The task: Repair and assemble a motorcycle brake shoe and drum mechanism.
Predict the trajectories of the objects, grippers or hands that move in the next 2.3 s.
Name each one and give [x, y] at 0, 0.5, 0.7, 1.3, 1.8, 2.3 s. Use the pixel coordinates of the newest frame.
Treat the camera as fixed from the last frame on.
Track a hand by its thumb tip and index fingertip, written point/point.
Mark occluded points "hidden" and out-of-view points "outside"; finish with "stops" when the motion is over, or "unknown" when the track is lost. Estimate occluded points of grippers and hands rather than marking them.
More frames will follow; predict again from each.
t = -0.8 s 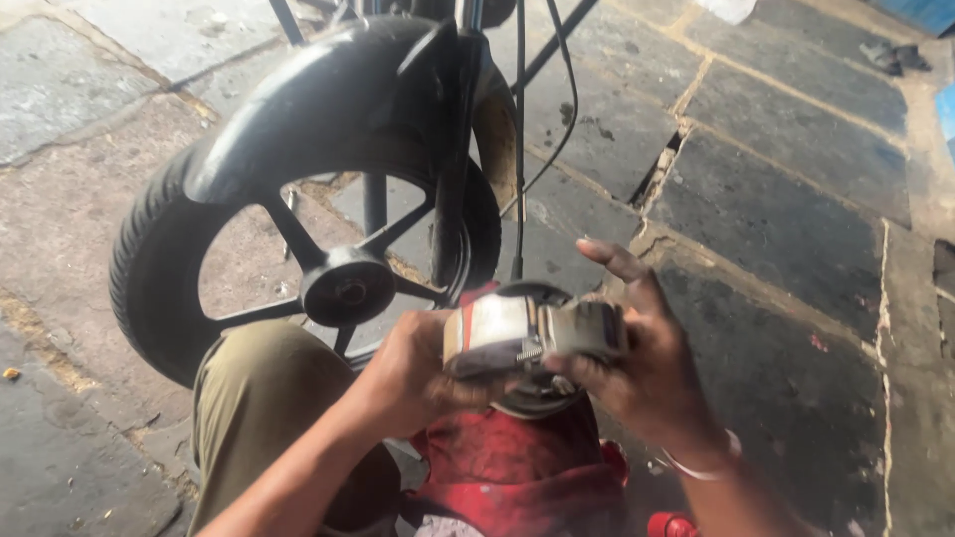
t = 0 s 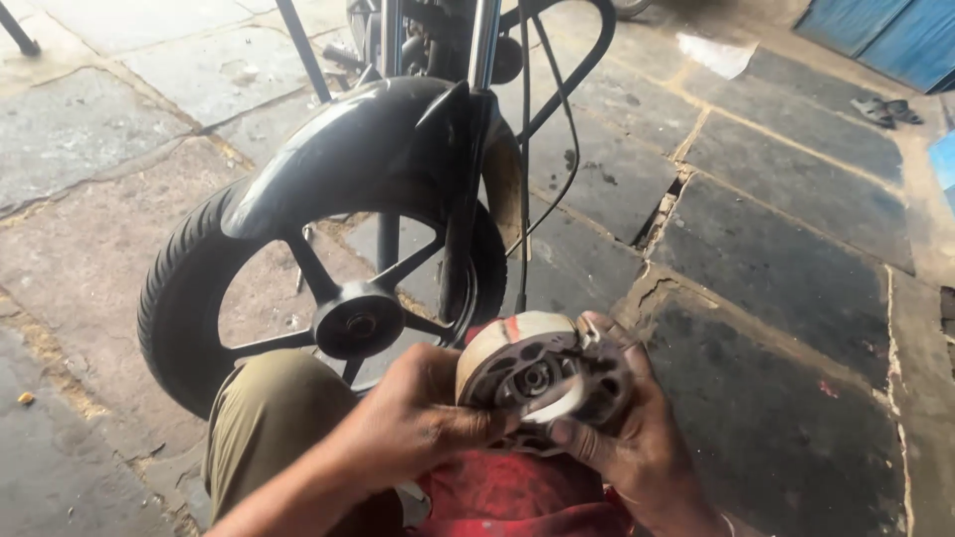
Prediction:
pair of curved brake shoes with springs: [543, 380] [533, 392] [523, 363] [541, 476] outside outside
left hand: [510, 430]/[510, 422] [505, 353]/[522, 339] [483, 363]/[504, 327] [529, 487]/[546, 439] outside/[532, 528] outside/[542, 506]
right hand: [566, 418]/[588, 322] [537, 365]/[530, 292] [554, 346]/[582, 272] [586, 478]/[533, 372] [664, 530]/[571, 435] [633, 536]/[576, 428]

